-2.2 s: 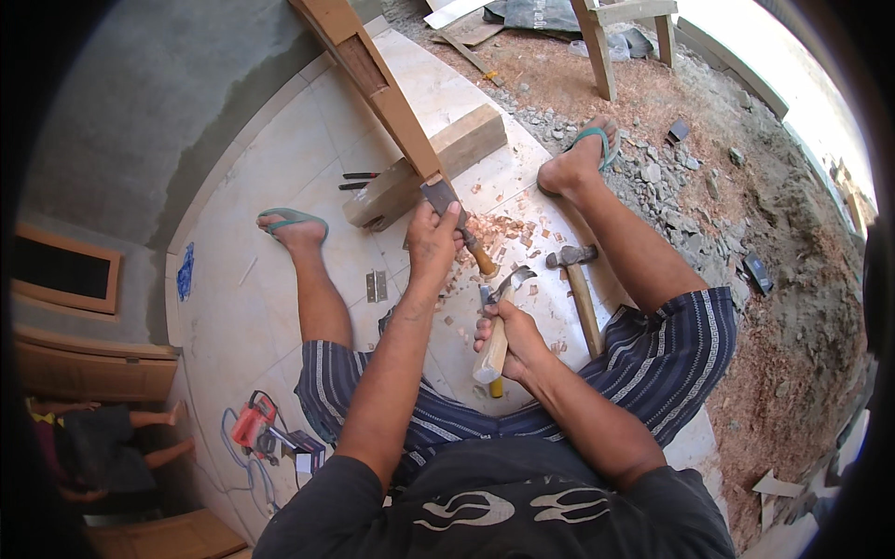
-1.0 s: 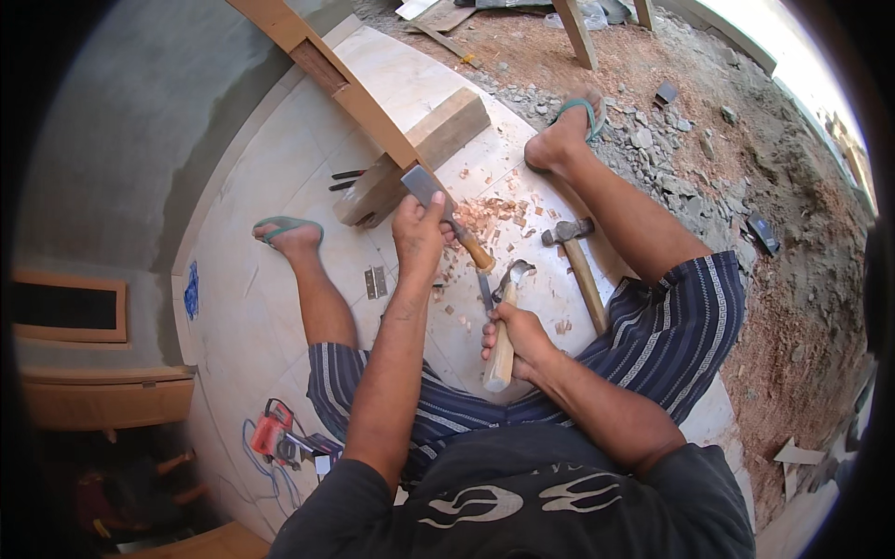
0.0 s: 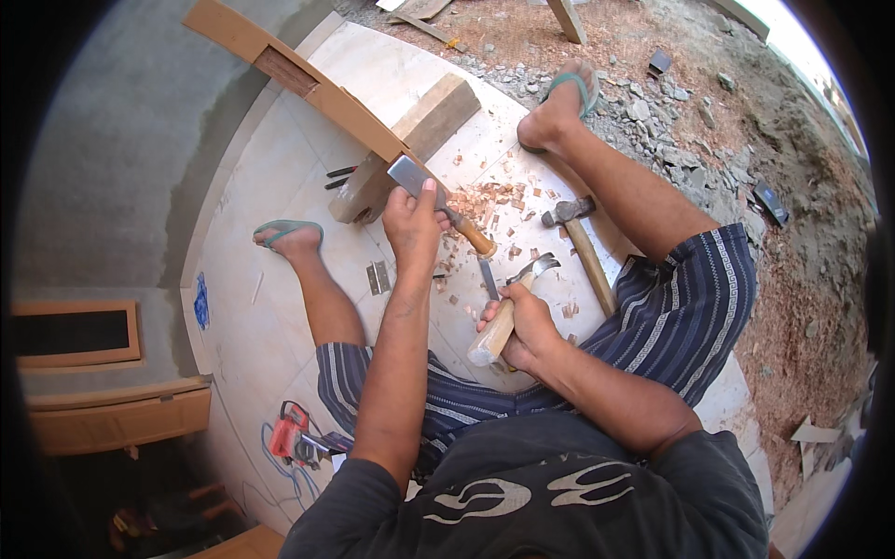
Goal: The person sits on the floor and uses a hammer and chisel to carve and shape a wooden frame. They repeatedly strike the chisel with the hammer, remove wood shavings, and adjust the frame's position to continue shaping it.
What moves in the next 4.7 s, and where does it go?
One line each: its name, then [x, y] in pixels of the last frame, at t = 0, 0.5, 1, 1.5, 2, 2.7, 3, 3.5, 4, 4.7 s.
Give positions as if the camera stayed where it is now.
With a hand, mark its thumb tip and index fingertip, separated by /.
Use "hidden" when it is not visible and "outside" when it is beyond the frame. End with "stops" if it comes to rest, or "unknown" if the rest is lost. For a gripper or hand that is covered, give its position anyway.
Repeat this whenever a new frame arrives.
wide chisel with wooden handle: [443, 207] [445, 207] [444, 206] [443, 206] [443, 204] [443, 200] [441, 201] [445, 205] [446, 204] [455, 257]
claw hammer with pale wooden handle: [509, 307] [504, 307] [499, 308] [498, 307] [499, 295] [499, 295] [496, 298] [518, 291] [515, 292] [529, 272]
left hand: [431, 183]/[432, 188] [430, 182]/[432, 187] [430, 182]/[432, 186] [430, 180]/[431, 185] [429, 179]/[432, 181] [429, 176]/[430, 179] [428, 178]/[429, 180] [433, 183]/[434, 185] [426, 178]/[433, 183] [437, 234]/[443, 235]
right hand: [500, 291]/[494, 294] [496, 288]/[491, 294] [493, 288]/[487, 292] [484, 299]/[481, 302] [487, 281]/[482, 283] [487, 280]/[487, 288] [485, 287]/[481, 291] [505, 281]/[506, 280] [502, 287]/[500, 286] [514, 276]/[524, 267]

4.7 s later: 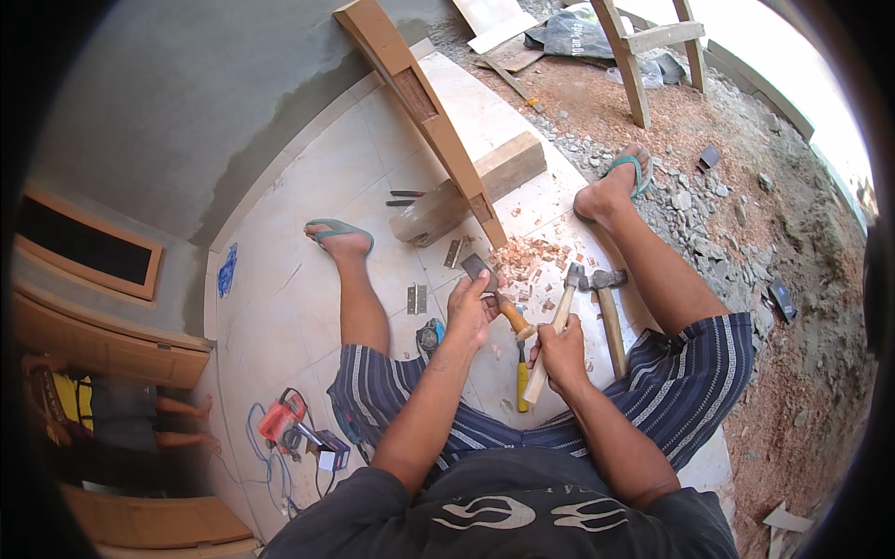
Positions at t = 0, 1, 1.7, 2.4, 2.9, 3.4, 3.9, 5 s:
wide chisel with wooden handle: [496, 296] [502, 323] [505, 322] [465, 262] [440, 176] [467, 174] [498, 167] hidden
claw hammer with pale wooden handle: [558, 326] [562, 313] [565, 324] [606, 309] [600, 310] [599, 301] [586, 248] [582, 260]
left hand: [486, 272]/[490, 274] [459, 294]/[473, 300] [526, 350]/[533, 329] [500, 265]/[486, 285] [486, 163]/[468, 196] [513, 181]/[488, 200] [527, 202]/[515, 199] [519, 188]/[521, 189]
right hand: [544, 326]/[554, 320] [546, 334]/[543, 320] [540, 335]/[549, 314] [580, 310]/[591, 308] [575, 308]/[584, 300] [581, 305]/[588, 295] [566, 256]/[585, 200] [557, 271]/[573, 227]

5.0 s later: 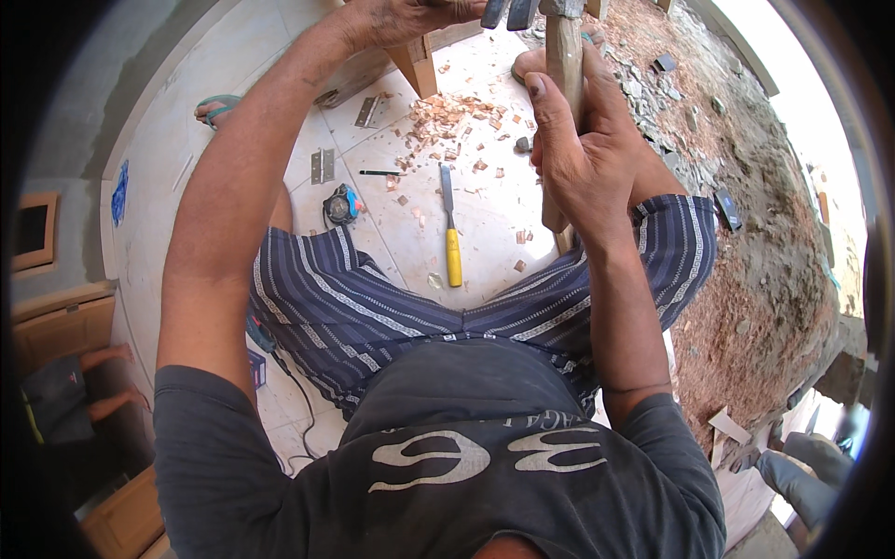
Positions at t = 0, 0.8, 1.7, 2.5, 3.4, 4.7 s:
wide chisel with wooden handle: hidden [460, 21] hidden outside [406, 18] [269, 191]
claw hammer with pale wooden handle: [564, 84] [562, 80] [506, 48] [561, 103] [510, 70] [516, 163]
left hand: [474, 14]/[475, 17] [475, 34]/[473, 25] [413, 27]/[426, 19] [449, 7]/[418, 27] [420, 28]/[418, 20] [230, 190]/[239, 193]
right hand: [532, 90]/[552, 49] [520, 67]/[583, 14] [476, 77]/[497, 18] [536, 104]/[559, 74] [483, 90]/[510, 42] [508, 169]/[526, 158]

